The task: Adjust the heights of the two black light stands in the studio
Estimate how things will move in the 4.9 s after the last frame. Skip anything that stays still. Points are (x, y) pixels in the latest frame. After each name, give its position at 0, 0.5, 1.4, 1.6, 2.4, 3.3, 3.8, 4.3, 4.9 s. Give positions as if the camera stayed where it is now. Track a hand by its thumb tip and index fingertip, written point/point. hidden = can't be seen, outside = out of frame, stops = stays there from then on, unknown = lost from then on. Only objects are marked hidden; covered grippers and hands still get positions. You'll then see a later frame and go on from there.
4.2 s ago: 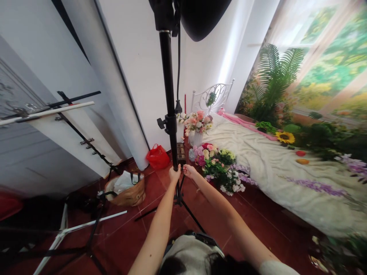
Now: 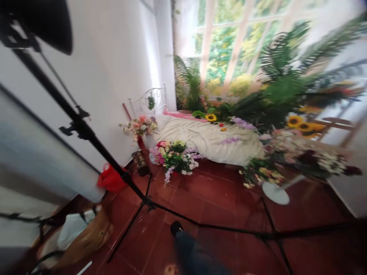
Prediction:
black light stand with red-labeled studio light: (327, 229) (327, 229) (327, 229) outside outside outside outside outside outside

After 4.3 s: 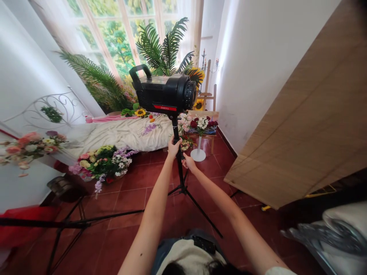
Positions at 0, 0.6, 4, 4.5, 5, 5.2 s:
black light stand with dome reflector lamp: (23, 223) (23, 223) outside outside outside outside
left hand: (183, 140)/(180, 137) (181, 142)/(179, 137) outside outside outside outside
right hand: (184, 153)/(182, 161) (184, 155)/(184, 160) outside outside outside outside

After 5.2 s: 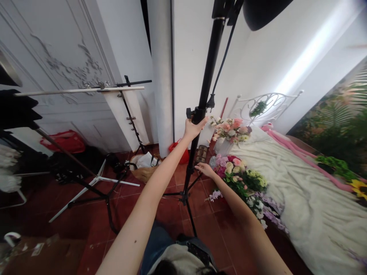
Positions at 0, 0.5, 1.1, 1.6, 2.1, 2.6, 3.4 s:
black light stand with dome reflector lamp: (199, 115) (199, 116) (195, 138) (192, 154) (192, 157) stops
left hand: (209, 118)/(205, 122) (209, 118)/(204, 123) (202, 140)/(200, 141) (198, 156)/(196, 156) (197, 160)/(195, 160) stops
right hand: (195, 167)/(197, 169) (196, 170)/(196, 167) (201, 161)/(199, 171) (197, 165)/(198, 170) (198, 164)/(198, 167) (199, 168)/(197, 167) (198, 165)/(199, 171)

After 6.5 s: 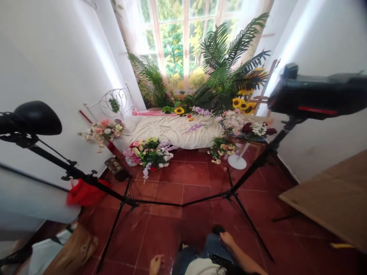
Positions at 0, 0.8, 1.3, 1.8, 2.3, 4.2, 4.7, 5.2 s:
black light stand with red-labeled studio light: (272, 147) (272, 147) (274, 137) (267, 140) (266, 140) (269, 118) (272, 107) (261, 105)
right hand: (219, 234)/(222, 242) (281, 176)/(277, 182) (292, 156)/(294, 164) (294, 157)/(296, 164) (291, 164)/(293, 160) (297, 120)/(296, 124) (315, 110)/(307, 110) (300, 160)/(297, 162)

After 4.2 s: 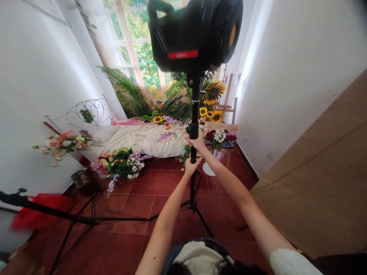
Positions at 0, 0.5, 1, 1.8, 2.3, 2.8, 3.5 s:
black light stand with red-labeled studio light: (194, 131) (194, 121) (194, 118) stops
right hand: (185, 137)/(189, 139) (187, 128)/(188, 127) (201, 174)/(202, 175) stops

